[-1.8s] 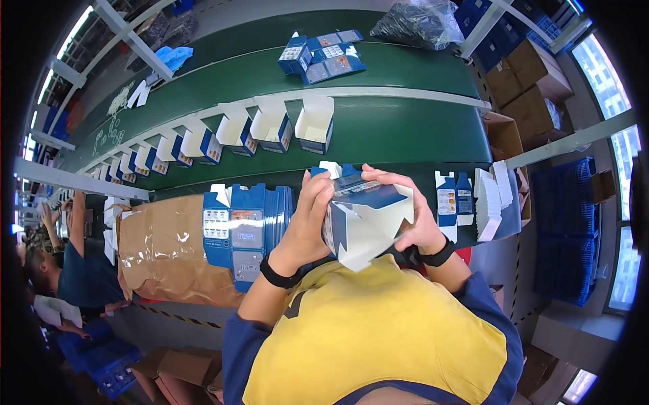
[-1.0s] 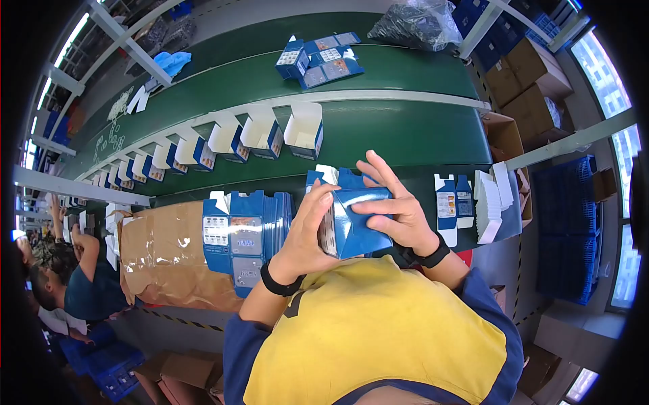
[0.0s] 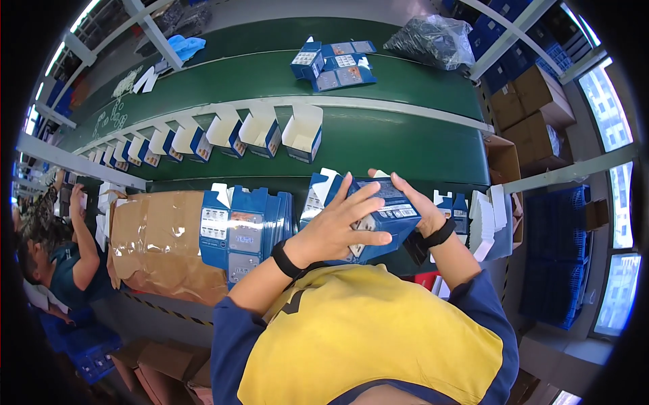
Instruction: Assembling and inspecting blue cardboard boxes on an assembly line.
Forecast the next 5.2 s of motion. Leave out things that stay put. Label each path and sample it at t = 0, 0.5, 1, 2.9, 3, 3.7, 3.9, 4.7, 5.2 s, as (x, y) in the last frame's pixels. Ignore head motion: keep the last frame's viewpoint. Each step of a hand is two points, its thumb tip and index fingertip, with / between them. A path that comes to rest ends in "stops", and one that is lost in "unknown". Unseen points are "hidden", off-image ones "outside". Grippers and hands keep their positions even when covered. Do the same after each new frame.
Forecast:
blue cardboard box: (383, 215) (346, 133) (287, 135) stops
blue cardboard box: hidden (342, 207) (335, 207) (324, 256) (328, 257) (351, 210) (355, 216) (369, 218) (367, 220)
left hand: (360, 232)/(380, 205) (328, 220)/(307, 197) (339, 208)/(322, 196) (374, 231)/(358, 176) (378, 234)/(371, 188) (364, 252)/(363, 193) (357, 251)/(362, 200) (364, 258)/(361, 201) (384, 252)/(359, 174)
right hand: (399, 168)/(378, 161) (344, 157)/(373, 126) (350, 233)/(361, 204) (394, 210)/(402, 145) (396, 205)/(405, 142) (375, 213)/(375, 174) (358, 219)/(356, 186) (391, 181)/(373, 166) (386, 186)/(379, 158)

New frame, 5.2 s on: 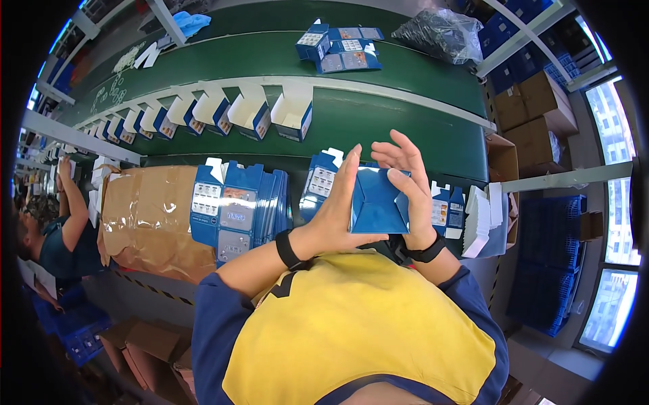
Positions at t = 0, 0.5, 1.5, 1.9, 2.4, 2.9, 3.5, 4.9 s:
blue cardboard box: (379, 200) (348, 160) (256, 78) (335, 100) (275, 117) (263, 105) stops
blue cardboard box: hidden hidden (347, 191) (347, 191) (347, 191) (347, 199) (377, 205) (357, 222)
left hand: (384, 238)/(364, 153) (337, 188)/(347, 161) (344, 199)/(319, 174) (337, 192)/(315, 171) (333, 192)/(320, 172) (337, 205)/(318, 175) (345, 219)/(345, 168) (349, 245)/(350, 208)
right hand: (392, 168)/(386, 138) (384, 155)/(381, 139) (293, 77)/(301, 66) (351, 94)/(363, 96) (305, 103)/(316, 108) (348, 215)/(368, 200) (368, 236)/(391, 158) (353, 219)/(350, 186)

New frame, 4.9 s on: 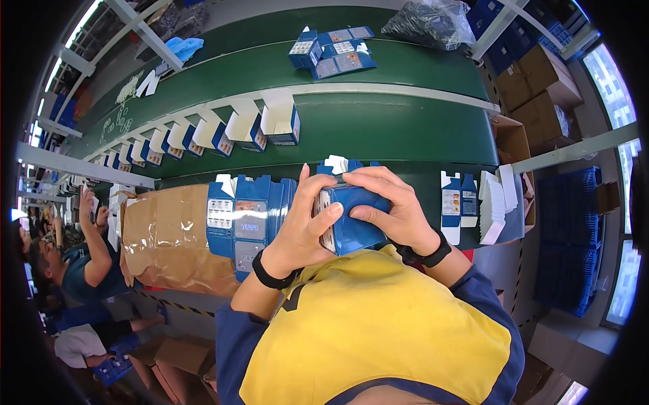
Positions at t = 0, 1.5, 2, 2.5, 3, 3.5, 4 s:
blue cardboard box: (355, 217) (285, 119) stops
blue cardboard box: hidden (348, 195) (349, 191) (363, 191) (373, 195) (364, 197) (377, 205)
left hand: (356, 242)/(344, 203) (340, 210)/(315, 183) (336, 177)/(322, 162) (361, 225)/(328, 165) (367, 231)/(366, 201) (359, 224)/(351, 180) (370, 242)/(366, 186)
right hand: (354, 215)/(346, 184) (368, 172)/(391, 151) (361, 237)/(369, 188) (395, 240)/(387, 139) (395, 195)/(386, 141) (364, 198)/(358, 166) (380, 181)/(366, 168)

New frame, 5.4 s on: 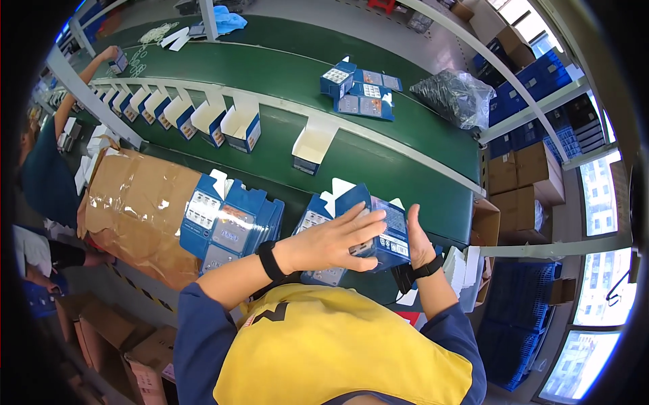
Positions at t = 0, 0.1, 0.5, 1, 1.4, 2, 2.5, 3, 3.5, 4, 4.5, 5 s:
blue cardboard box: (373, 228) (366, 202) (345, 152) (369, 164) stops
blue cardboard box: (320, 238) (320, 238) (334, 234) (342, 231) (390, 245) (400, 259) (407, 262) (400, 273) (405, 261) (413, 272) (417, 274) (418, 262)
left hand: (352, 256)/(380, 257) (342, 243)/(373, 243) (317, 238)/(304, 208) (328, 223)/(312, 207) (355, 271)/(348, 207) (345, 270)/(354, 227) (354, 283)/(366, 243) (345, 286)/(364, 256) (342, 262)/(377, 252) (346, 275)/(381, 259) (344, 271)/(379, 266) (352, 267)/(385, 253)
right hand: (402, 210)/(376, 201) (388, 197)/(372, 184) (348, 175)/(378, 150) (350, 252)/(362, 231) (357, 264)/(396, 205) (372, 275)/(393, 208) (395, 255)/(408, 202) (371, 273)/(383, 215) (361, 265)/(393, 212) (379, 257)/(413, 213) (386, 260)/(401, 212) (382, 235)/(401, 206)

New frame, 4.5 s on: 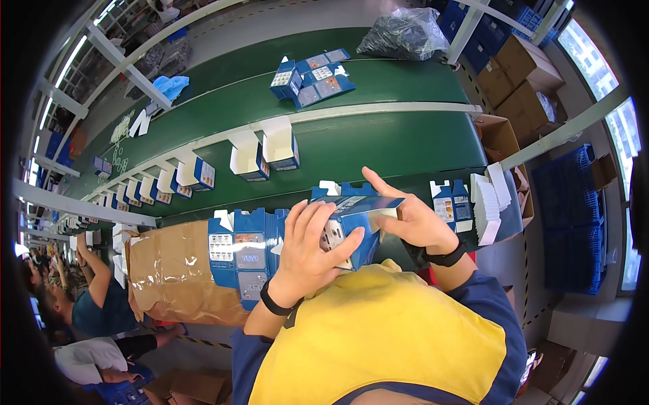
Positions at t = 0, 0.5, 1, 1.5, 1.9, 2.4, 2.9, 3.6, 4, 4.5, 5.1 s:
blue cardboard box: (352, 229) (360, 214) (354, 220) (360, 231) (357, 232) (359, 230) (376, 219) (312, 148) (322, 146) stops
blue cardboard box: hidden hidden hidden hidden hidden hidden hidden (354, 214) (357, 216) (366, 206) (383, 211)
left hand: (342, 250)/(361, 231) (351, 242)/(364, 216) (349, 242)/(349, 226) (358, 254)/(348, 228) (363, 261)/(350, 222) (365, 264)/(355, 218) (386, 249)/(363, 201) (342, 219)/(317, 203) (346, 219)/(326, 207) (345, 208)/(328, 181) (362, 238)/(352, 202)
right hand: (376, 222)/(370, 168) (369, 199)/(370, 161) (369, 208)/(354, 175) (381, 233)/(372, 198) (365, 236)/(347, 196) (360, 230)/(344, 200) (417, 193)/(387, 143) (336, 161)/(350, 129) (366, 222)/(371, 210) (374, 245)/(372, 181) (395, 250)/(377, 170)

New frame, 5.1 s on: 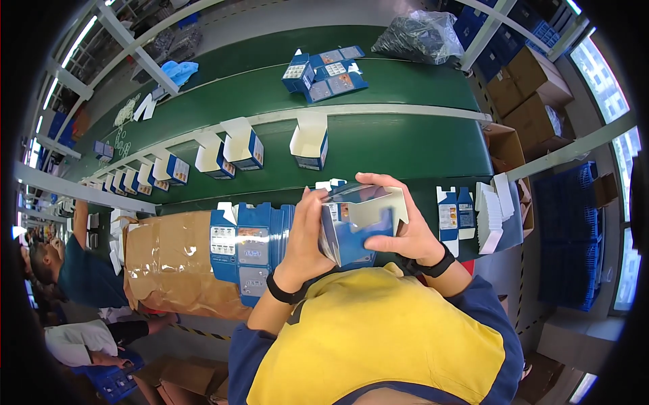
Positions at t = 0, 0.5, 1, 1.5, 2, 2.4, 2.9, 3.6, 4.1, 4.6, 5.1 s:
blue cardboard box: (361, 223) (366, 233) (366, 229) (417, 233) (347, 163) (323, 144) stops
blue cardboard box: hidden hidden hidden hidden (354, 221) (353, 215) (368, 203) (370, 198) (368, 218) (367, 227) (359, 228)
left hand: (351, 244)/(341, 206) (361, 257)/(359, 229) (358, 251)/(353, 217) (390, 248)/(353, 190) (342, 212)/(320, 174) (337, 217)/(304, 201) (339, 211)/(339, 195) (384, 250)/(354, 200) (367, 249)/(348, 211) (374, 258)/(359, 219) (366, 262)/(354, 212)
right hand: (381, 263)/(370, 172) (374, 228)/(367, 182) (359, 226)/(350, 190) (422, 188)/(391, 145) (367, 164)/(358, 153) (353, 162)/(377, 131) (392, 204)/(422, 175) (384, 232)/(400, 147) (380, 225)/(380, 160) (385, 239)/(370, 207) (359, 227)/(349, 193)

